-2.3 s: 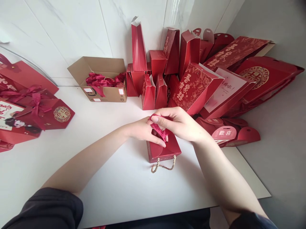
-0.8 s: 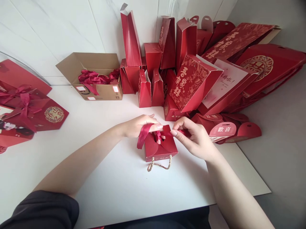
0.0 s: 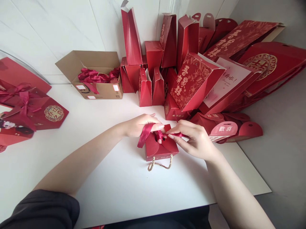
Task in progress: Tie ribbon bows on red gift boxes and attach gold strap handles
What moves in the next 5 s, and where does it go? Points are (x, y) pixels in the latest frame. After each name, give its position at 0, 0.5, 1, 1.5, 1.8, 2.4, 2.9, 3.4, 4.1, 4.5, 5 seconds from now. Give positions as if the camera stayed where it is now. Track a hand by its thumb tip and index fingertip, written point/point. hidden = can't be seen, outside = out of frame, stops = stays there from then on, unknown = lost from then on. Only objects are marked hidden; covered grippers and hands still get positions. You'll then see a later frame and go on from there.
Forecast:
small red gift box with gold rope handles: (162, 144) (160, 143) (159, 144) (161, 144) (161, 144) (161, 143) (158, 143) (158, 143) (159, 148) (156, 147) (157, 146)
crimson satin ribbon: (160, 134) (159, 136) (159, 137) (159, 135) (160, 134) (160, 135) (158, 136) (155, 138) (160, 142) stops
left hand: (166, 127)/(163, 141) (166, 126)/(165, 141) (166, 127)/(164, 140) (166, 126)/(162, 140) (165, 126)/(165, 137) (166, 125)/(165, 141) (166, 127)/(165, 141) (163, 142)/(164, 142) (150, 136)/(160, 141) (156, 130)/(161, 132) (157, 133)/(160, 136)
right hand: (173, 138)/(168, 136) (170, 145)/(172, 146) (165, 150)/(165, 152) (171, 133)/(168, 132) (174, 136)/(171, 128) (174, 142)/(173, 140) (169, 155)/(160, 154) (166, 166)/(160, 156) (165, 137)/(160, 136) (164, 133)/(160, 133) (165, 136)/(161, 136)

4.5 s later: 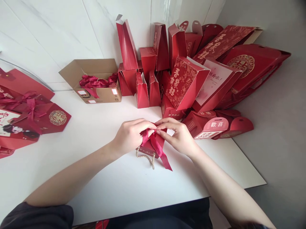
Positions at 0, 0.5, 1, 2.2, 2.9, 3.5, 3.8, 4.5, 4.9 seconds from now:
crimson satin ribbon: (154, 137) (155, 138) (156, 138) (157, 137) (156, 137) (160, 133) (161, 134) (160, 137) (161, 134)
left hand: (151, 129)/(156, 130) (153, 131)/(155, 134) (153, 131)/(156, 134) (151, 131)/(155, 136) (151, 131)/(154, 135) (151, 131)/(154, 136) (152, 131)/(155, 135) (153, 135)/(157, 138) (153, 133)/(157, 138)
right hand: (159, 131)/(155, 131) (160, 133)/(157, 134) (163, 134)/(160, 132) (164, 134)/(161, 133) (168, 127)/(169, 122) (187, 118)/(185, 105) (177, 120)/(172, 122) (163, 138)/(162, 137) (168, 130)/(166, 125)

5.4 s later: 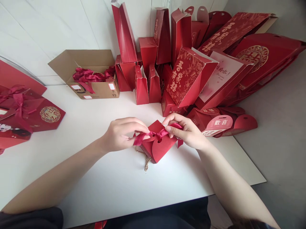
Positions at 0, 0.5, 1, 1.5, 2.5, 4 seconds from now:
small red gift box with gold rope handles: (157, 142) (157, 142) (158, 142) (158, 141) (154, 135) (153, 134)
crimson satin ribbon: (159, 134) (158, 134) (157, 135) (157, 135) (154, 129) (153, 129)
left hand: (147, 138)/(149, 135) (137, 130)/(133, 141) (137, 141)/(135, 151) (135, 144)/(134, 153) (121, 131)/(121, 143) (118, 134)/(116, 140)
right hand: (167, 127)/(165, 126) (168, 128)/(166, 127) (169, 124)/(167, 123) (172, 123)/(170, 120) (168, 125)/(174, 130) (169, 124)/(173, 131)

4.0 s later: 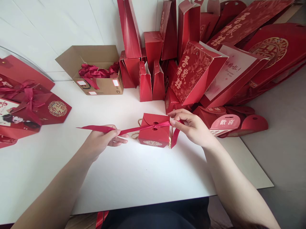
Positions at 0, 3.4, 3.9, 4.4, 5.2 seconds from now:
small red gift box with gold rope handles: (155, 131) (143, 140) (145, 139) (145, 137) (138, 143)
crimson satin ribbon: (155, 126) (145, 133) (146, 133) (145, 134) (137, 137)
left hand: (121, 130)/(118, 135) (132, 138)/(123, 149) (133, 137)/(122, 150) (130, 134)/(121, 147) (126, 137)/(120, 149)

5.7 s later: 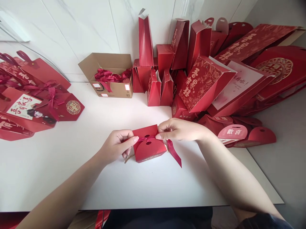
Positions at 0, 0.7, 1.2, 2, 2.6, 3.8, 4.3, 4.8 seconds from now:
small red gift box with gold rope handles: (149, 144) (150, 148) (151, 143) (157, 143) (153, 131) (152, 131) (151, 134) (151, 134)
crimson satin ribbon: (148, 139) (149, 144) (150, 132) (156, 135) (151, 124) (150, 123) (149, 125) (150, 127)
left hand: (138, 138)/(128, 148) (138, 140)/(134, 152) (139, 132)/(140, 136) (149, 135)/(146, 138) (143, 129)/(139, 131) (147, 130)/(140, 132) (146, 126)/(137, 131) (146, 125)/(138, 129)
right hand: (158, 139)/(169, 140) (160, 144)/(168, 144) (162, 132)/(168, 136) (162, 136)/(167, 138) (156, 120)/(164, 125) (153, 117)/(160, 122) (152, 121)/(161, 125) (155, 127)/(163, 130)

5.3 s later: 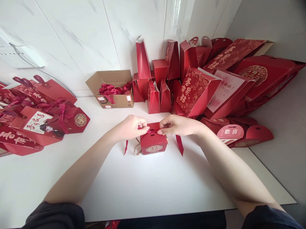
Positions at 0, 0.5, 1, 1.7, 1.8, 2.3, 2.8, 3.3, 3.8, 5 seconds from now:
left hand: (149, 130)/(141, 134) (141, 140)/(138, 141) (147, 126)/(149, 131) (151, 123)/(152, 128) (149, 122)/(151, 127) (150, 122)/(149, 128) (150, 127)/(152, 127) (149, 131)/(151, 128) (151, 133)/(152, 132) (152, 130)/(149, 130)
right hand: (159, 134)/(167, 135) (161, 132)/(170, 133) (161, 132)/(169, 133) (159, 130)/(166, 134) (159, 129)/(165, 133) (159, 130)/(165, 134) (162, 131)/(160, 135) (159, 130)/(153, 130) (153, 130)/(147, 131) (156, 126)/(157, 127)

